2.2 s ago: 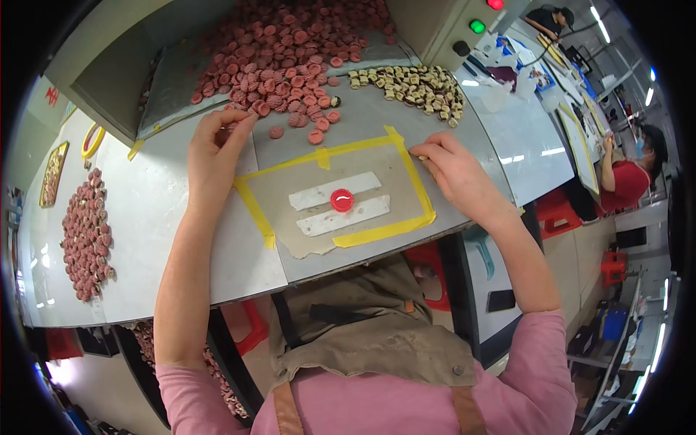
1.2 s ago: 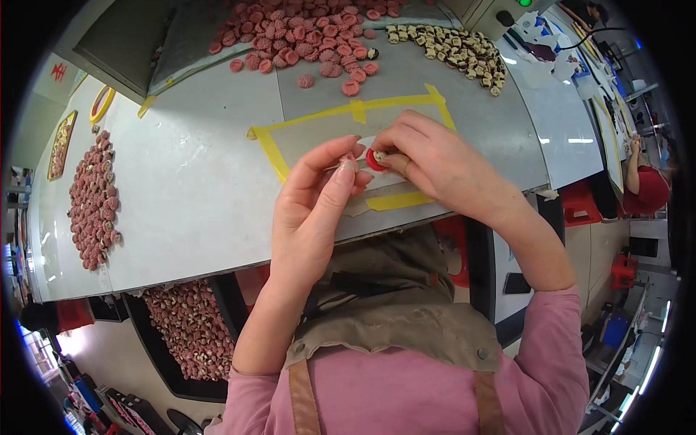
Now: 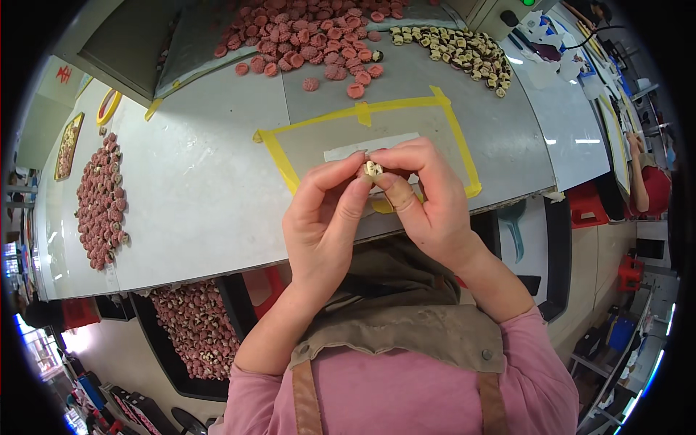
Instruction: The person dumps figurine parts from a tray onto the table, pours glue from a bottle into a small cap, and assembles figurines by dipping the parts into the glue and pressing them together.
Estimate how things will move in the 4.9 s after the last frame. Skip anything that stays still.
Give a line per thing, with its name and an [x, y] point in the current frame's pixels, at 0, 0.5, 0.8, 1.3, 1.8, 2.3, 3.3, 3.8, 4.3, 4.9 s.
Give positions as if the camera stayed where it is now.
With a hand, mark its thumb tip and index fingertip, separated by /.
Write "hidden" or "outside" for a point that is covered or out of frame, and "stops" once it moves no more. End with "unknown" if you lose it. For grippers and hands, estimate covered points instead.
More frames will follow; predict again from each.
translucent glue bottle: [541, 76] [541, 76] [541, 76] [541, 76] [541, 76] [541, 76] [534, 68] [476, 138] [434, 168] [485, 135]
pink ridged figurine cap: [364, 172] [386, 175] [392, 171] [397, 184] [320, 197] hidden hidden hidden hidden hidden
cream and brown figurine head: [373, 169] [391, 172] [395, 167] [404, 184] [325, 195] hidden hidden hidden hidden hidden
left hand: [360, 186]/[360, 157] [377, 178]/[381, 154] [379, 176]/[385, 154] [392, 186]/[367, 128] [320, 203]/[313, 165] [159, 135]/[151, 112] [322, 54]/[332, 39] [315, 64]/[324, 49] [317, 69]/[323, 54] [328, 63]/[334, 49]
right hand: [380, 179]/[378, 160] [395, 183]/[400, 162] [397, 181]/[404, 159] [392, 202]/[398, 169] [379, 218]/[377, 180] [474, 186]/[478, 174] [521, 71]/[525, 73] [466, 157]/[471, 131] [425, 191]/[436, 159] [472, 150]/[478, 126]

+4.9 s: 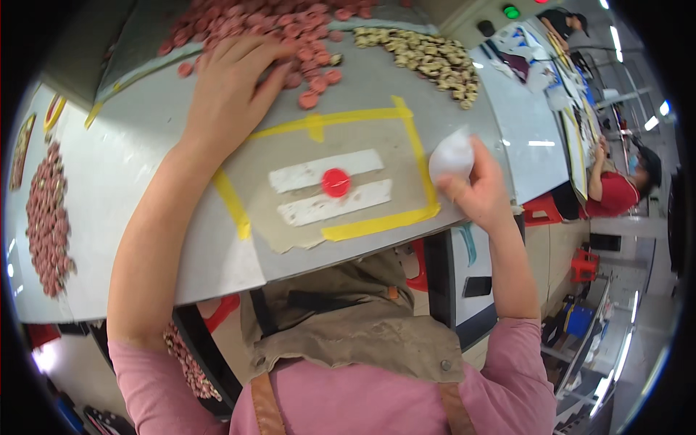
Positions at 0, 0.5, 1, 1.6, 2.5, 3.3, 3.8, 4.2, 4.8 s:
translucent glue bottle: [452, 159] [532, 115] [528, 129] stops
pink ridged figurine cap: hidden hidden hidden [286, 44] [290, 206] [280, 220] stops
cream and brown figurine head: hidden hidden hidden [407, 150] [378, 164] [337, 182] [342, 198] [343, 192] [340, 200]
left hand: [278, 68]/[288, 51] [294, 90]/[291, 73] [287, 65]/[294, 51] [273, 51]/[282, 34] [265, 217]/[283, 175] [266, 238]/[272, 192] [265, 237]/[273, 192] unknown
right hand: [437, 176]/[446, 149] [520, 109]/[529, 112] [398, 72]/[392, 53] [417, 159]/[407, 141] [388, 174]/[381, 156] [354, 187]/[340, 170] [359, 200]/[348, 186] [358, 196]/[348, 183] [357, 206]/[346, 191]

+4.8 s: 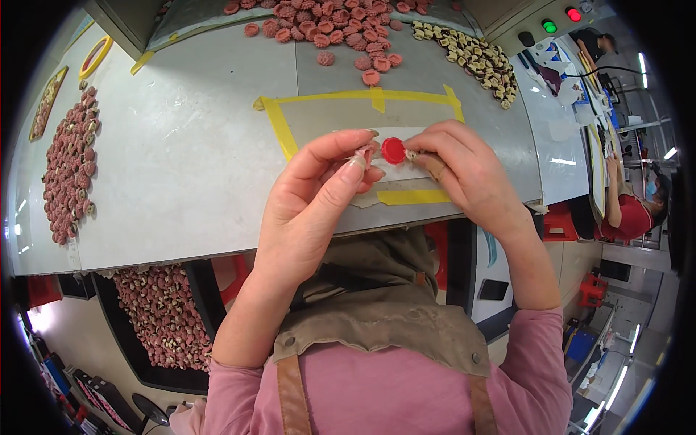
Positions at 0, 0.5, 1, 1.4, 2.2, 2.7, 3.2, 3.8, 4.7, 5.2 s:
pink ridged figurine cap: [365, 156] [366, 156] [367, 156] [367, 156] [377, 155] [390, 174] [407, 166] hidden hidden hidden
cream and brown figurine head: [411, 154] [410, 148] [411, 158] [396, 151] [394, 153] [399, 168] [400, 160] [267, 124] hidden hidden
right hand: [425, 163]/[418, 146] [420, 155]/[416, 140] [425, 168]/[418, 151] [412, 158]/[405, 141] [413, 164]/[400, 140] [395, 182]/[403, 141] [398, 172]/[408, 144] [495, 155]/[506, 122] [480, 122]/[480, 109] [482, 122]/[480, 112]

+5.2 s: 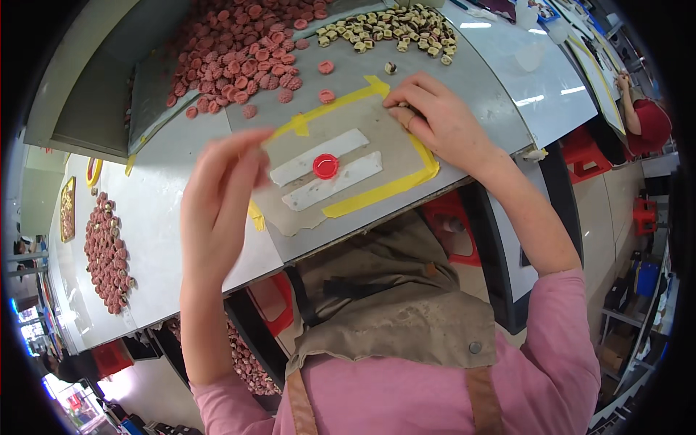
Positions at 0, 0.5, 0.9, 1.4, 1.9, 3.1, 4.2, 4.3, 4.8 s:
left hand: [255, 159]/[268, 146] [334, 434]/[345, 403] outside outside/[304, 431] [304, 427]/[274, 401] [312, 383]/[304, 360] [187, 357]/[192, 304] [189, 355]/[197, 309] [200, 373]/[214, 335]
right hand: [404, 112]/[398, 102] [412, 112]/[400, 101] [405, 115]/[396, 105] [404, 115]/[396, 104] [397, 123]/[390, 112] [407, 117]/[398, 106] [447, 156]/[437, 135] [450, 146]/[441, 123] [451, 146]/[444, 124]

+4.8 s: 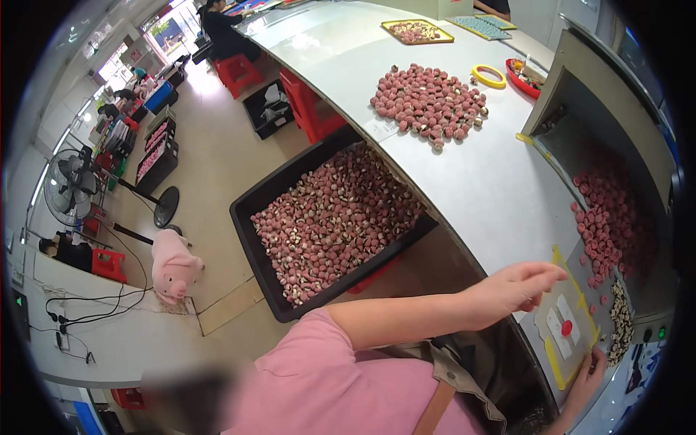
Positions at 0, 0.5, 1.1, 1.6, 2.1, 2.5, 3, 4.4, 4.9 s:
pink ridged figurine cap: hidden hidden [573, 268] [573, 280] [579, 288] [577, 290] [576, 312] hidden hidden
cream and brown figurine head: hidden hidden [590, 316] [573, 295] [582, 298] [579, 293] [578, 314] hidden hidden
cream and brown figurine head: [603, 312] [603, 312] [603, 312] [603, 312] [603, 312] [603, 312] [603, 312] [594, 319] [594, 328]
left hand: [554, 275]/[562, 280] [585, 297]/[590, 292] [573, 266]/[576, 265] [572, 278]/[577, 274] [578, 287]/[581, 282] [573, 289]/[579, 284] [576, 313]/[585, 285] [601, 261]/[597, 265] [577, 271]/[580, 272]
right hand: [589, 357]/[594, 349] [589, 365]/[592, 359] [591, 324]/[593, 317] [574, 303]/[577, 294] [582, 304]/[585, 295] [577, 298]/[585, 291] [567, 315]/[579, 306] [596, 324]/[601, 322] [597, 332]/[599, 325]

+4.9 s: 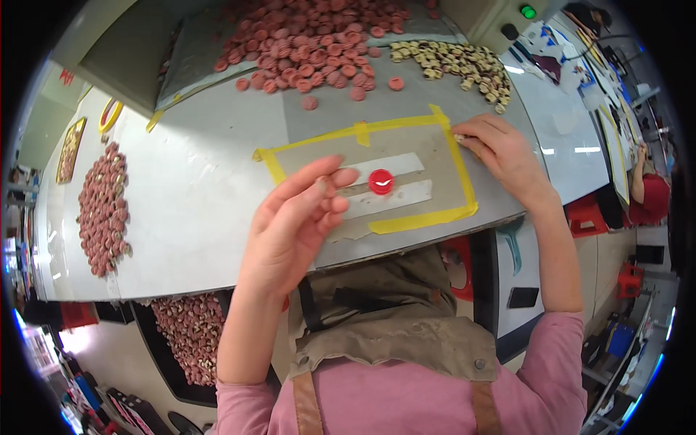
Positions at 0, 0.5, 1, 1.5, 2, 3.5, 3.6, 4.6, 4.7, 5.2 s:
pink ridged figurine cap: [325, 183] [344, 195] [360, 190] [383, 216] [381, 207] hidden hidden hidden hidden hidden
cream and brown figurine head: [459, 138] [383, 180] [387, 181] [394, 212] [373, 205] hidden hidden hidden hidden hidden
pink ridged figurine cap: hidden hidden hidden hidden hidden [351, 190] [348, 191] [341, 187] [346, 184] [372, 167]
cream and brown figurine head: hidden hidden hidden hidden hidden [424, 149] [417, 152] [386, 174] [389, 172] [380, 164]
left hand: [316, 187]/[331, 165] [332, 199]/[341, 168] [350, 199]/[354, 174] [375, 220]/[364, 170] [380, 213]/[351, 154] [350, 202]/[345, 169] [349, 203]/[344, 170] [339, 192]/[346, 165] [342, 192]/[349, 166] [363, 173]/[360, 155]
right hand: [470, 142]/[463, 131] [393, 191]/[387, 174] [392, 192]/[383, 172] [381, 229]/[381, 192] [383, 211]/[376, 189] [433, 157]/[426, 145] [430, 161]/[422, 147] [402, 185]/[397, 171] [400, 184]/[394, 169] [391, 174]/[393, 154]

